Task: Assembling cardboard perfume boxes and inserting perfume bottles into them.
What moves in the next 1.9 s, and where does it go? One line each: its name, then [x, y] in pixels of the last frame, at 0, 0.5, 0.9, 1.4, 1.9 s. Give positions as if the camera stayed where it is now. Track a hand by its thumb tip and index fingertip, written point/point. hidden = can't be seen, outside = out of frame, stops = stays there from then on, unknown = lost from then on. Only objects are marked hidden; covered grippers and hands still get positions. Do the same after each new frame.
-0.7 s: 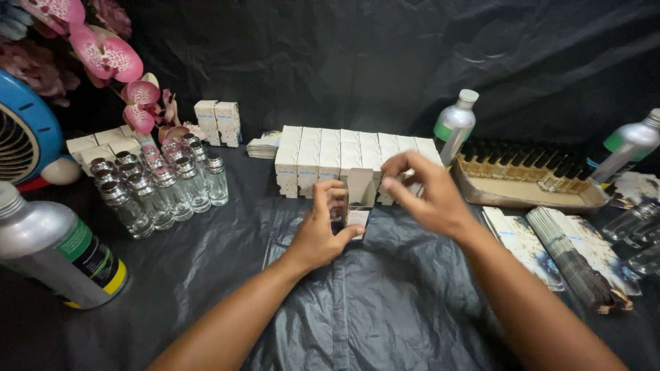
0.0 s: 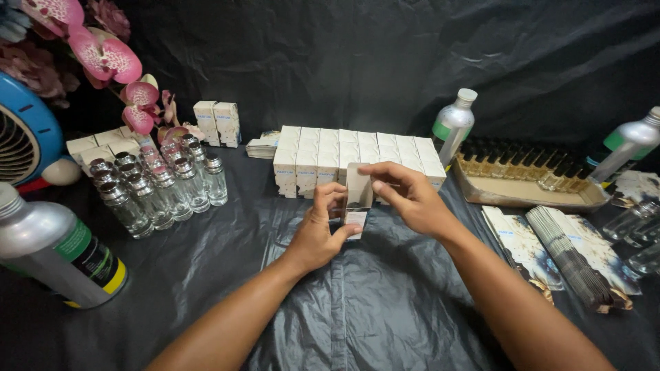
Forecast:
left hand: [362, 227]/[344, 191] [363, 228]/[359, 192] [363, 227]/[367, 196] stops
right hand: [372, 182]/[359, 168] [364, 197]/[370, 166] [365, 155]/[357, 163] [351, 175]/[349, 171] [355, 175]/[352, 171]

